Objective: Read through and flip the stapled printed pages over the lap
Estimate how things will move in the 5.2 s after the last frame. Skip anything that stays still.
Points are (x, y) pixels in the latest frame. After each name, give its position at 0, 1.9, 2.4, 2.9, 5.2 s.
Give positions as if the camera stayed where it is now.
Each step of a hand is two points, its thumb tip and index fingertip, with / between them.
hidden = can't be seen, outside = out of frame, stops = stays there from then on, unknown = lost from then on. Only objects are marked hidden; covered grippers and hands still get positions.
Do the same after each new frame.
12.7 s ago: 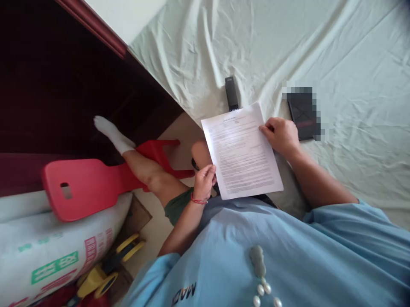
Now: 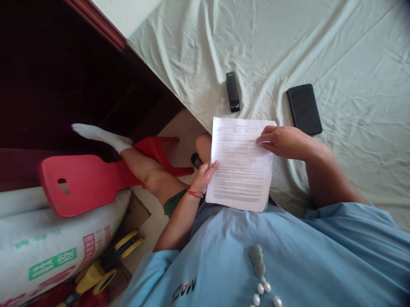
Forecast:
stapled printed white pages: (241, 164) (261, 160) (259, 153) (263, 161) (261, 152)
left hand: (220, 161)/(223, 165) (232, 136)/(233, 139) (230, 123)/(238, 131) (241, 130)/(249, 139) (237, 125)/(237, 132)
right hand: (261, 142)/(255, 145) (287, 143)/(283, 151) (281, 152)/(275, 162) (254, 109)/(251, 114) (217, 87)/(213, 88)

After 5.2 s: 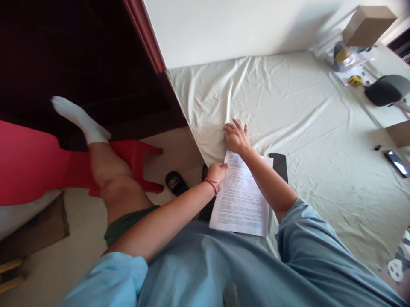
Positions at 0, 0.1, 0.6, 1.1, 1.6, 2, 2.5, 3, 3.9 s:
stapled printed white pages: (243, 194) (243, 194) (233, 199) (233, 199) (233, 201) (232, 197) (231, 199) (235, 191) (236, 190)
left hand: (230, 164)/(228, 170) (229, 164)/(228, 170) (218, 171)/(215, 180) (218, 169)/(217, 178) (218, 169)/(218, 178) (214, 169)/(212, 179) (217, 190)/(219, 199) (214, 191)/(220, 201) (213, 185)/(203, 196)
right hand: (224, 131)/(220, 129) (224, 126)/(222, 124) (275, 170)/(288, 172) (270, 170)/(288, 174) (232, 200)/(225, 193) (247, 184)/(244, 177) (247, 187)/(244, 178) (258, 189)/(258, 191) (260, 185)/(260, 187)

